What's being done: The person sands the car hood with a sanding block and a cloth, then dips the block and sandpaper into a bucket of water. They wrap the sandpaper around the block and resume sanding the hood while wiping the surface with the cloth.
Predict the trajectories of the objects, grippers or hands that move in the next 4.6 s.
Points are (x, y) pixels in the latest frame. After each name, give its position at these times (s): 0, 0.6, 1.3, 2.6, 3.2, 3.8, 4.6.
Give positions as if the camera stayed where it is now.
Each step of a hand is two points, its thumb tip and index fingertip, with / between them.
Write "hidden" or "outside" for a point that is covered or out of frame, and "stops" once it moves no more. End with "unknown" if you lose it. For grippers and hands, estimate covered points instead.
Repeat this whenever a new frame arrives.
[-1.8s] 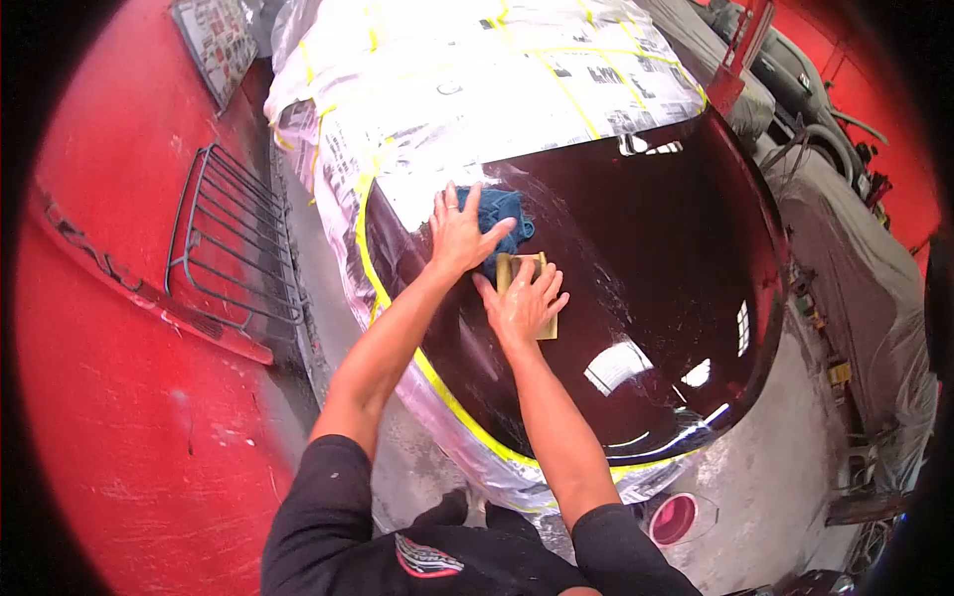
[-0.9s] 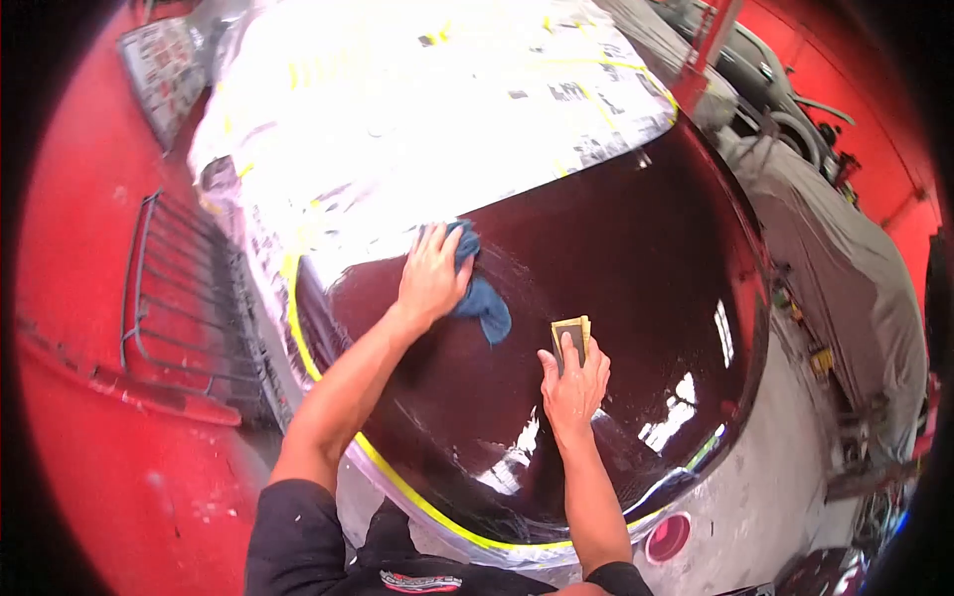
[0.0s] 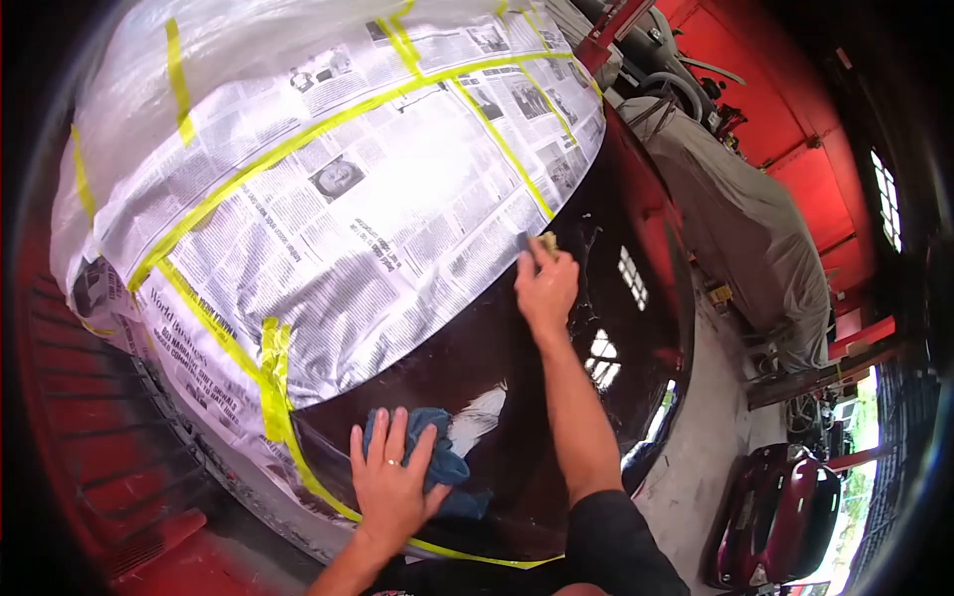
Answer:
blue cloth: (429, 454) (439, 464) (429, 459) (428, 458) (431, 456) (433, 459) (477, 414)
dark brown sanding block: (537, 253) (552, 231) (541, 238) (511, 277) (495, 316) (496, 315) (642, 560)
worn gray sandpaper with yellow backing: (543, 250) (563, 229) (547, 235) (514, 261) (490, 303) (483, 307) (624, 558)
left hand: (442, 484)/(431, 429) (439, 482)/(428, 437) (436, 475)/(427, 435) (433, 474)/(428, 436) (434, 469)/(428, 432) (428, 471)/(429, 436) (584, 478)/(572, 450)
right hand: (523, 252)/(534, 236) (535, 238)/(542, 222) (534, 244)/(540, 232) (506, 279)/(508, 260) (500, 315)/(503, 296) (472, 319)/(481, 298) (642, 553)/(638, 542)

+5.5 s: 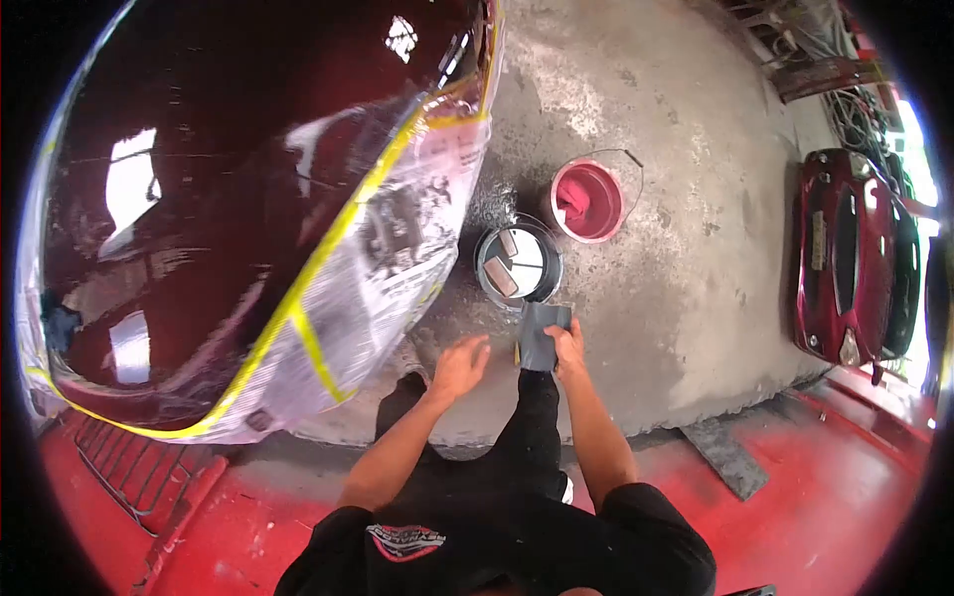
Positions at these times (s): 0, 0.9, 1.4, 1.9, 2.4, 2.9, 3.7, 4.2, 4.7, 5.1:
dark brown sanding block: hidden hidden hidden hidden (559, 288) (551, 298) (540, 288) (558, 302) (733, 285) (826, 397)
worn gray sandpaper with yellow backing: (541, 337) (532, 318) (527, 304) (570, 261) (579, 191) stops
folded gray sandpaper with printed yellow backing: hidden hidden (508, 250) (502, 259) (544, 265) (535, 278) (532, 280) (522, 290) (711, 292) (776, 454)
left hand: (487, 346)/(486, 330) (500, 281)/(491, 277) (518, 244)/(515, 247) (506, 254)/(501, 248) (542, 260)/(546, 258) (529, 273)/(524, 266) (538, 279)/(530, 278) (508, 279)/(510, 271) (700, 287)/(702, 244) (793, 413)/(789, 390)
right hand: (546, 326)/(554, 310) (551, 298)/(553, 283) (550, 285)/(551, 272) (589, 243)/(601, 230) (558, 268)/(549, 268) (536, 282)/(540, 275) (528, 296)/(539, 271) (552, 286)/(549, 276) (718, 302)/(720, 302) (813, 408)/(829, 382)

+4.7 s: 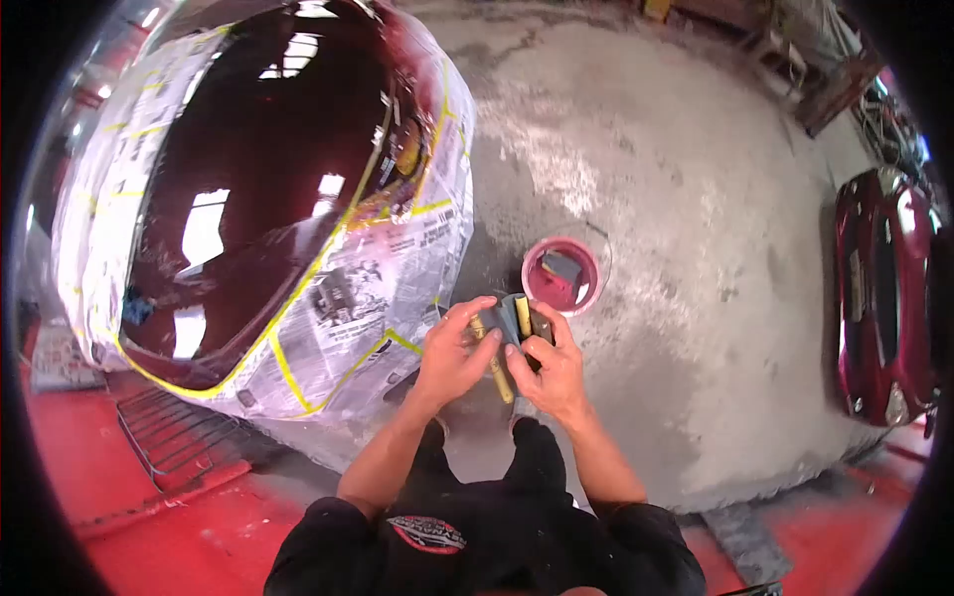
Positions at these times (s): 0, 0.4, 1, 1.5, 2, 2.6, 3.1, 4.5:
dark brown sanding block: (540, 334) (421, 418) (390, 396) (428, 418) (516, 425) (513, 426) (578, 351) (549, 420)
folded gray sandpaper with printed yellow backing: (504, 340) (412, 473) (384, 476) (412, 486) (415, 435) (425, 433) (361, 385) (484, 429)
left hand: (491, 335)/(487, 296) (381, 416)/(377, 391) (336, 434)/(335, 404) (356, 435)/(351, 412) (363, 422)/(349, 394) (354, 412)/(340, 381) (279, 374)/(277, 361) (461, 419)/(404, 370)
right hand: (508, 349)/(522, 351) (407, 424)/(376, 383) (360, 417)/(360, 391) (383, 434)/(388, 407) (447, 430)/(461, 388) (445, 403)/(452, 382) (561, 300)/(560, 293) (477, 416)/(478, 388)

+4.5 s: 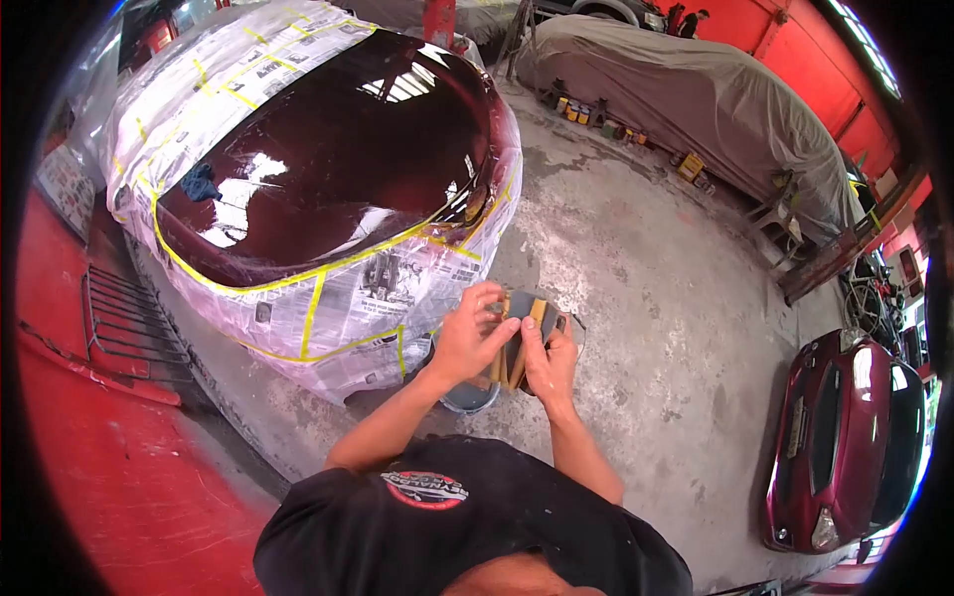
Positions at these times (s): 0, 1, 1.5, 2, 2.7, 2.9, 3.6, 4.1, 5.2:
dark brown sanding block: (559, 340) (571, 342) (572, 353) (549, 352) (537, 363) (528, 358) (526, 359) (535, 367) (546, 376)
folded gray sandpaper with printed yellow backing: (520, 337) (532, 352) (537, 345) (512, 347) (506, 349) (500, 352) (495, 351) (497, 358) (501, 364)
left hand: (511, 324)/(493, 285) (502, 343)/(507, 331) (523, 355)/(522, 343) (496, 342)/(493, 344) (491, 345)/(486, 336) (489, 342)/(483, 337) (475, 332)/(474, 324) (467, 332)/(466, 325) (484, 359)/(476, 343)
right hand: (524, 322)/(523, 315) (540, 335)/(540, 326) (532, 341)/(548, 340) (517, 355)/(528, 339) (518, 370)/(504, 349) (506, 366)/(513, 345) (513, 359)/(513, 335) (507, 361)/(525, 353) (529, 367)/(540, 335)

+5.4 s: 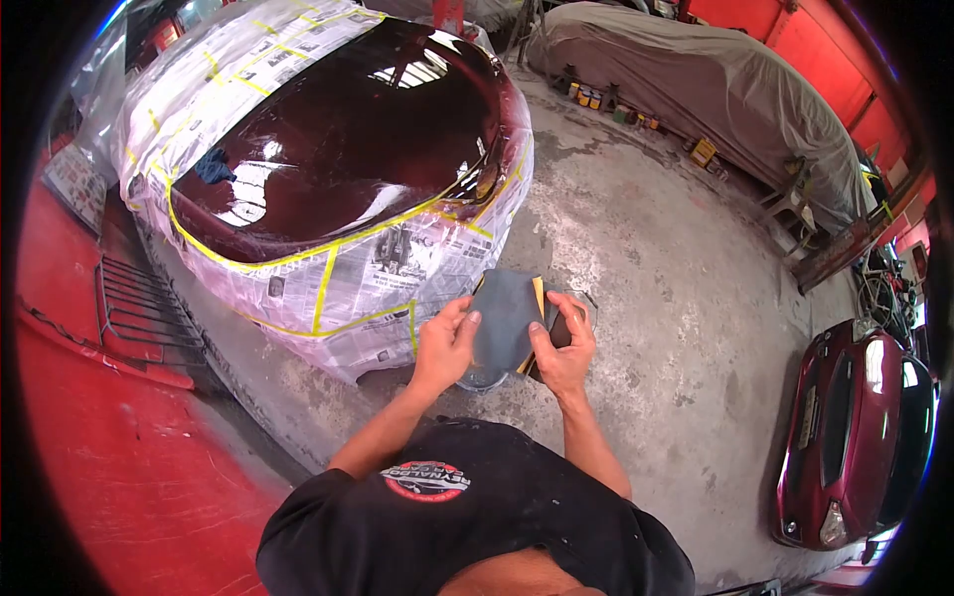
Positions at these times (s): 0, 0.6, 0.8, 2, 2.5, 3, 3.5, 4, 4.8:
dark brown sanding block: (553, 335) (542, 363) (541, 356) (511, 336) (509, 344) (486, 320) (462, 312) (441, 309) (398, 307)
folded gray sandpaper with printed yellow backing: (505, 322) (495, 325) (494, 322) (481, 310) (470, 322) (466, 320) (458, 313) (439, 303) (401, 312)
left hand: (478, 310)/(473, 299) (460, 295)/(461, 299) (460, 291)/(461, 302) (464, 298)/(491, 289) (457, 299)/(483, 296) (463, 312)/(487, 295) (413, 306)/(453, 285) (445, 312)/(437, 285) (392, 318)/(401, 284)
right hand: (535, 326)/(549, 293) (517, 332)/(530, 344) (516, 333)/(533, 342) (491, 353)/(490, 325) (501, 340)/(506, 310) (474, 324)/(492, 294) (450, 354)/(459, 311) (443, 325)/(444, 307) (443, 305)/(448, 307)

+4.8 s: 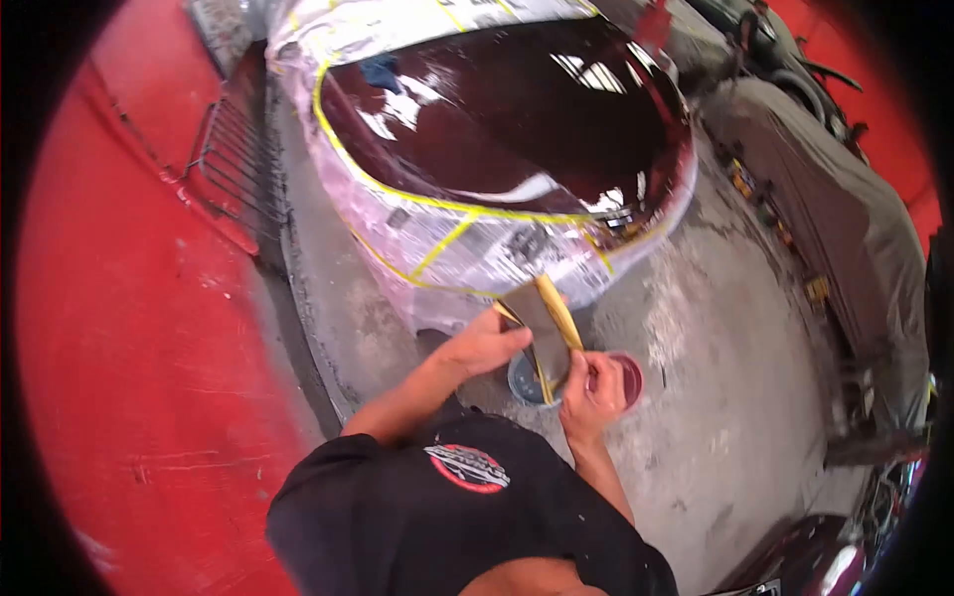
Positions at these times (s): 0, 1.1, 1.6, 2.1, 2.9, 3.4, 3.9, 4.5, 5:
blue cloth: (382, 73) (382, 73) (373, 93) (398, 121) (421, 117) stops
dark brown sanding block: (540, 328) (476, 246) (519, 397) (536, 383) (511, 178) (535, 189) (560, 204) (489, 142) (472, 131)
folded gray sandpaper with printed yellow backing: (541, 334) (476, 244) (516, 402) (536, 383) (509, 179) (535, 191) (559, 206) (496, 144) (479, 133)
left hand: (534, 339)/(551, 305) (408, 88)/(403, 79) (391, 79)/(378, 66) (425, 108)/(410, 95) (430, 124)/(414, 96) (418, 136)/(391, 118) stops
right hand: (582, 349)/(585, 352) (458, 247)/(478, 240) (515, 382)/(525, 387) (528, 382)/(538, 379) (510, 191)/(507, 169) (539, 201)/(525, 182) (547, 202)/(549, 185) (497, 154)/(480, 136) (479, 142)/(467, 128)

